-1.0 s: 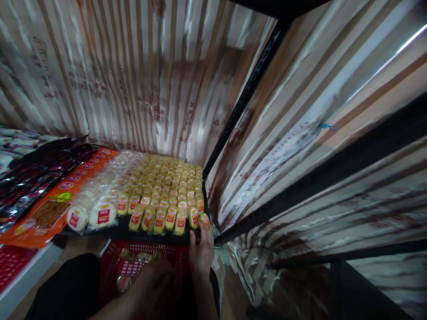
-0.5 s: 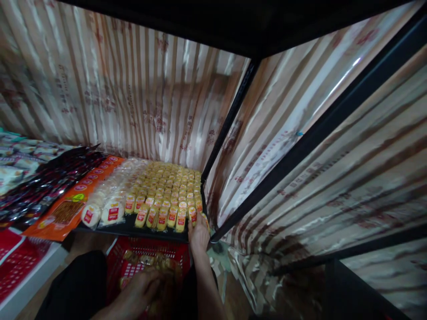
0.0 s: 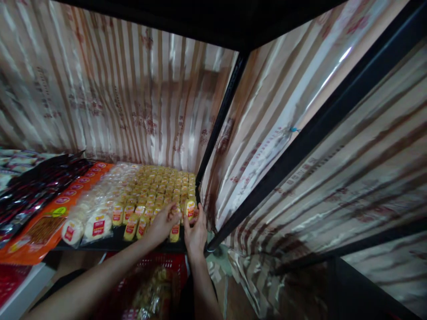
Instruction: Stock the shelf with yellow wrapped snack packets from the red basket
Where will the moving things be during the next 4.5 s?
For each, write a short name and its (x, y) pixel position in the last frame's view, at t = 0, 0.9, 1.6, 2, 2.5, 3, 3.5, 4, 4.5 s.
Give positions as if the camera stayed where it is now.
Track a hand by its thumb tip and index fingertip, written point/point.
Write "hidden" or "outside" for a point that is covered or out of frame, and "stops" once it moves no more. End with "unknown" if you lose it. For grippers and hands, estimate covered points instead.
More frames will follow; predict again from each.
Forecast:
yellow wrapped snack packet: (191, 211) (202, 176) (200, 182) (199, 186) (198, 185) (198, 185) (198, 185) (198, 185) hidden
yellow wrapped snack packet: (202, 229) (202, 229) (202, 229) (202, 229) (202, 229) (202, 229) (202, 236) (196, 211) (201, 184)
left hand: (179, 214)/(177, 204) (204, 175)/(204, 172) (200, 182)/(200, 182) (203, 181)/(202, 178) (204, 195)/(204, 199) (197, 227)/(202, 226) (196, 234)/(198, 230) (190, 214)/(199, 209) (200, 182)/(204, 176)
right hand: (188, 215)/(199, 204) (196, 191)/(194, 188) (196, 191)/(195, 189) (198, 193)/(196, 190) (190, 229)/(195, 217) (194, 256)/(198, 241) (194, 255)/(197, 239) (193, 227)/(198, 214) (197, 199)/(200, 193)

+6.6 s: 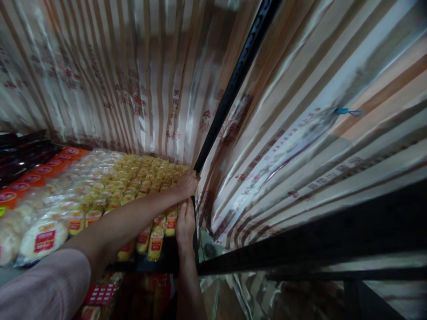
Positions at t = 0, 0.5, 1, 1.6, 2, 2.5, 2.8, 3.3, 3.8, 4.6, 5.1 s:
yellow wrapped snack packet: (155, 244) (155, 244) (168, 232) (194, 184) (194, 189) (195, 191) (193, 194) (189, 194) (189, 194) (189, 194) hidden
yellow wrapped snack packet: (109, 250) (109, 250) (109, 250) (109, 250) (109, 250) (109, 250) (109, 250) (109, 250) (107, 243) (142, 207) (192, 197)
left hand: (196, 182)/(198, 182) (164, 217)/(163, 221) unknown
right hand: (185, 204)/(187, 196) (159, 237)/(167, 228) (160, 240)/(172, 228) (185, 218)/(187, 206) (184, 218)/(186, 206) (184, 218)/(187, 206) (182, 223)/(188, 209) (128, 254)/(132, 242) (108, 253)/(114, 235) (151, 242)/(156, 225) (189, 215)/(196, 203)

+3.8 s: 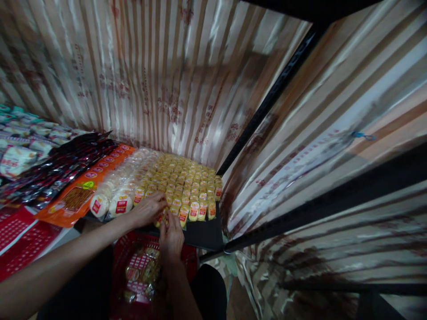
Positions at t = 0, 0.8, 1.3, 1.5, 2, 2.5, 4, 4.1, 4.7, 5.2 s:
yellow wrapped snack packet: (162, 216) (189, 193) (221, 193) (226, 192) (221, 198) (221, 196) (219, 197) (219, 197) (219, 197) hidden
yellow wrapped snack packet: (155, 215) (155, 215) hidden hidden hidden hidden (152, 209) (152, 208) (197, 201) (226, 195)
left hand: (164, 209)/(167, 210) (191, 188)/(193, 184) (226, 190)/(229, 188) (231, 189)/(233, 188) (223, 196)/(226, 194) (221, 195)/(225, 194) (150, 215)/(147, 209) (151, 214)/(148, 208) (195, 202)/(195, 190) (223, 195)/(225, 185)
right hand: (166, 221)/(167, 211) (197, 218)/(198, 207) (220, 206)/(225, 198) (223, 206)/(229, 197) (217, 210)/(222, 201) (217, 205)/(218, 199) (156, 223)/(154, 210) (157, 223)/(156, 209) (197, 217)/(199, 203) (224, 214)/(230, 202)

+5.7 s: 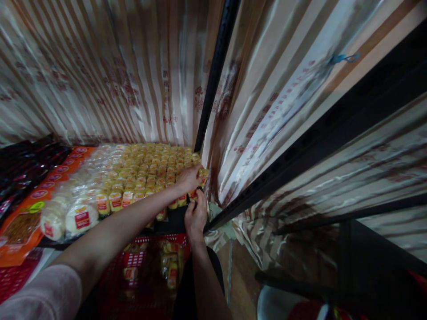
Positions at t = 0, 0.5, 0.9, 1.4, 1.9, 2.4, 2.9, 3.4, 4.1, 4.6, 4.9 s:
yellow wrapped snack packet: (146, 217) (146, 217) (146, 217) (146, 217) (146, 217) (142, 214) (137, 214) (140, 213) (174, 179) (197, 180) (202, 182)
left hand: (201, 177)/(204, 170) (201, 179)/(199, 178) (198, 177)/(199, 175) (191, 185)/(193, 183) (177, 199)/(182, 193) (140, 221)/(138, 208) (139, 214)/(141, 209) (139, 219)/(135, 208) (172, 181)/(169, 176) (194, 178)/(194, 171) (199, 184)/(203, 176)
right hand: (195, 202)/(197, 190) (195, 194)/(199, 184) (194, 193)/(197, 184) (194, 196)/(198, 185) (183, 208)/(183, 197) (149, 222)/(148, 209) (149, 224)/(146, 211) (148, 225)/(147, 211) (192, 206)/(191, 192) (191, 207)/(189, 192) (190, 209)/(186, 198)

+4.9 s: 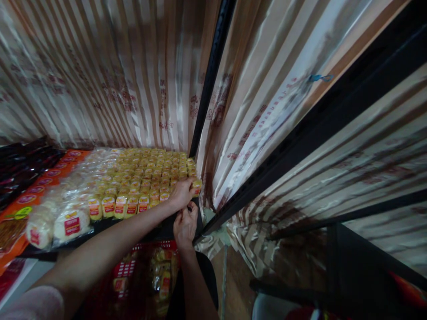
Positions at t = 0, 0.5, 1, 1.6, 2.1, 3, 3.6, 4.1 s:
left hand: (193, 188)/(197, 181) (191, 190)/(194, 185) (182, 209)/(189, 204) (145, 233)/(149, 220) (150, 228)/(155, 217) (152, 220)/(150, 212) (179, 225)/(185, 223) (194, 211)/(202, 197)
right hand: (184, 214)/(180, 203) (181, 211)/(182, 199) (182, 212)/(186, 200) (169, 216)/(169, 208) (179, 208)/(177, 196) (178, 208)/(180, 195) (196, 192)/(201, 185) (202, 192)/(205, 184)

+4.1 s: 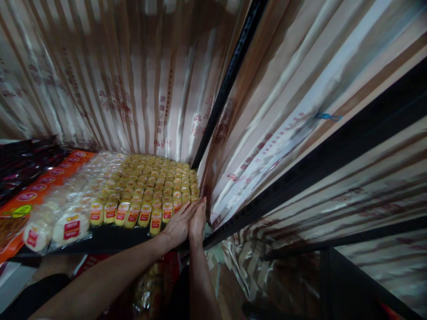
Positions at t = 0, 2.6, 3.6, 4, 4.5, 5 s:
yellow wrapped snack packet: (155, 222) (155, 222) (155, 222) (155, 222) (157, 227) (189, 212)
left hand: (194, 223)/(203, 210) (193, 220)/(199, 205) (193, 223)/(199, 213) (149, 236)/(152, 222) (153, 233)/(153, 228) (187, 219)/(189, 218)
right hand: (204, 205)/(206, 197) (199, 172)/(198, 170) (187, 270)/(183, 255) (170, 254)/(167, 240) (163, 242)/(160, 228) (183, 239)/(192, 221)

